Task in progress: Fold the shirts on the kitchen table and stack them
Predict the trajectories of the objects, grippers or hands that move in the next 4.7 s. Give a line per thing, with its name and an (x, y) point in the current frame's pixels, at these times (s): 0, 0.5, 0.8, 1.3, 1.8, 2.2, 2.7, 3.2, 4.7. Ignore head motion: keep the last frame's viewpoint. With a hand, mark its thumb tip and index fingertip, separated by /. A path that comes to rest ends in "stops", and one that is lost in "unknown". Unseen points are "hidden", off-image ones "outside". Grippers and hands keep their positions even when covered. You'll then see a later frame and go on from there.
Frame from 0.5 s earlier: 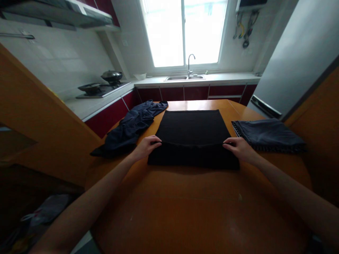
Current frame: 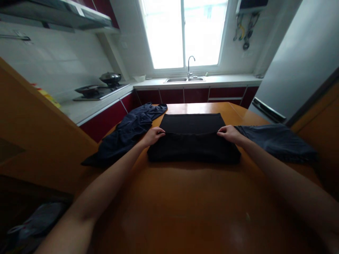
black shirt: (193, 138) (193, 135) (192, 135) (194, 137) (193, 159) (193, 158) (193, 156) stops
left hand: (166, 134)/(165, 134) (169, 132)/(168, 130) (154, 141)/(152, 145) (155, 158)/(151, 159) (140, 190)/(138, 190) (167, 155)/(165, 155) (163, 149)/(162, 152) (193, 164)/(195, 151) (157, 150)/(154, 153)
right hand: (217, 134)/(217, 135) (215, 132)/(215, 133) (230, 143)/(231, 146) (236, 158)/(235, 159) (250, 172)/(249, 172) (220, 150)/(217, 148) (220, 143)/(221, 145) (196, 160)/(191, 148) (228, 147)/(228, 149)

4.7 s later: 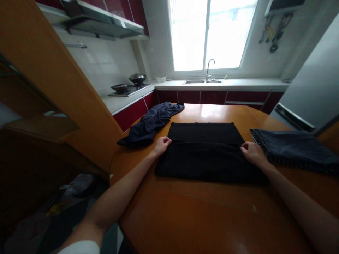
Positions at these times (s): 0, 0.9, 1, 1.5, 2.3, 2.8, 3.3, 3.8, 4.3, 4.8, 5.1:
black shirt: (207, 150) (207, 148) (207, 148) (206, 149) (204, 149) (204, 149) (204, 149) (208, 163) stops
left hand: (174, 140)/(171, 142) (191, 146)/(193, 141) (196, 146)/(197, 140) (198, 147)/(198, 139) (200, 152)/(201, 142) (204, 177)/(209, 160) (160, 170)/(175, 166) (169, 156)/(176, 152) (176, 146)/(175, 148) (178, 146)/(175, 148) (178, 144)/(176, 144)
right hand: (241, 148)/(241, 150) (238, 140)/(234, 138) (234, 141)/(231, 141) (229, 139)/(230, 137) (234, 150)/(238, 143) (219, 171)/(216, 156) (257, 178)/(241, 170) (247, 172)/(238, 170) (238, 155)/(239, 159) stops

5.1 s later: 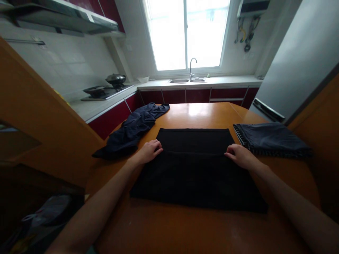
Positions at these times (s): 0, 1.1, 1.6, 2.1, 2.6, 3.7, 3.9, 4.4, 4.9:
left hand: (164, 149)/(163, 149) (170, 161)/(175, 149) (152, 184)/(156, 167) (192, 197)/(200, 168) (188, 166)/(193, 154) (165, 151)/(160, 152) (170, 151)/(172, 142) (185, 170)/(191, 154) (174, 153)/(175, 144)
right hand: (225, 152)/(227, 154) (214, 157)/(212, 148) (216, 156)/(213, 146) (195, 199)/(190, 172) (201, 178)/(197, 162) (229, 151)/(229, 154) (225, 149)/(224, 149) (201, 166)/(198, 153) (211, 155)/(212, 147)

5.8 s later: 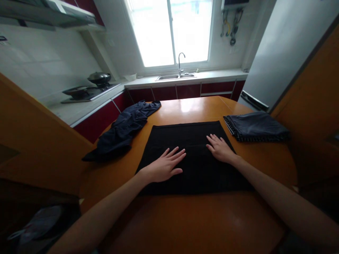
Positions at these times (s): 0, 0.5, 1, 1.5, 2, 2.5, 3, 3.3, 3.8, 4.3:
left hand: (182, 171)/(187, 154) (189, 173)/(195, 157) (193, 174)/(195, 155) (192, 175)/(195, 157) (189, 178)/(188, 156) (173, 156)/(169, 145) (159, 129)/(157, 125) (158, 130)/(156, 127) (159, 129)/(155, 128) (140, 133)/(141, 132)
right hand: (207, 145)/(207, 137) (193, 170)/(189, 154) (191, 169)/(191, 152) (216, 169)/(212, 155) (221, 169)/(218, 156) (221, 166)/(218, 154) (214, 125)/(212, 122) (214, 125)/(213, 123) (215, 122)/(214, 120) (231, 129)/(225, 129)

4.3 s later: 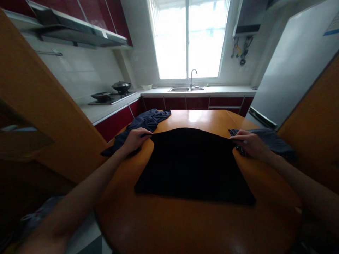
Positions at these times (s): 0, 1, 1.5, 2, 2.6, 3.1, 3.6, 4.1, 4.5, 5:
black shirt: (193, 164) (194, 176) (195, 176) (195, 175) (195, 175) (194, 164) (194, 165) (194, 163) (194, 165) (193, 166)
left hand: (152, 136)/(152, 135) (139, 181)/(143, 181) (138, 185)/(144, 185) (138, 188)/(143, 189) (142, 164)/(144, 165) (163, 130)/(162, 130) (156, 142)/(154, 140) (141, 191)/(141, 189) (141, 192)/(139, 193) (140, 195)/(139, 194)
right hand: (234, 141)/(229, 141) (252, 191)/(239, 188) (254, 197)/(240, 195) (256, 197)/(243, 195) (248, 170)/(244, 171) (224, 130)/(222, 131) (231, 146)/(230, 147) (250, 201)/(250, 200) (252, 203)/(251, 204) (251, 205)/(252, 207)

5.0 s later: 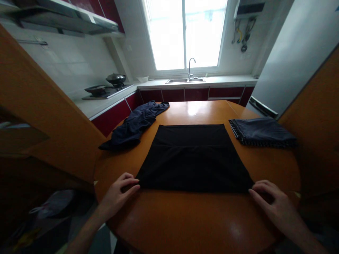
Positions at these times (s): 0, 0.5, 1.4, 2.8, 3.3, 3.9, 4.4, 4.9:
black shirt: (193, 156) (194, 157) (193, 158) (193, 158) (192, 160) (193, 158) (194, 169) (194, 169)
left hand: (141, 185)/(140, 185) (141, 178)/(136, 178) (188, 147)/(184, 151) (168, 157)/(166, 146) (166, 127)/(163, 123) (161, 121)/(158, 120) (136, 161)/(140, 161) (134, 179)/(141, 178)
right hand: (250, 190)/(252, 193) (251, 185)/(253, 188) (201, 149)/(204, 153) (214, 155)/(213, 144) (218, 126)/(218, 123) (224, 121)/(224, 121) (254, 170)/(243, 169) (257, 187)/(242, 182)

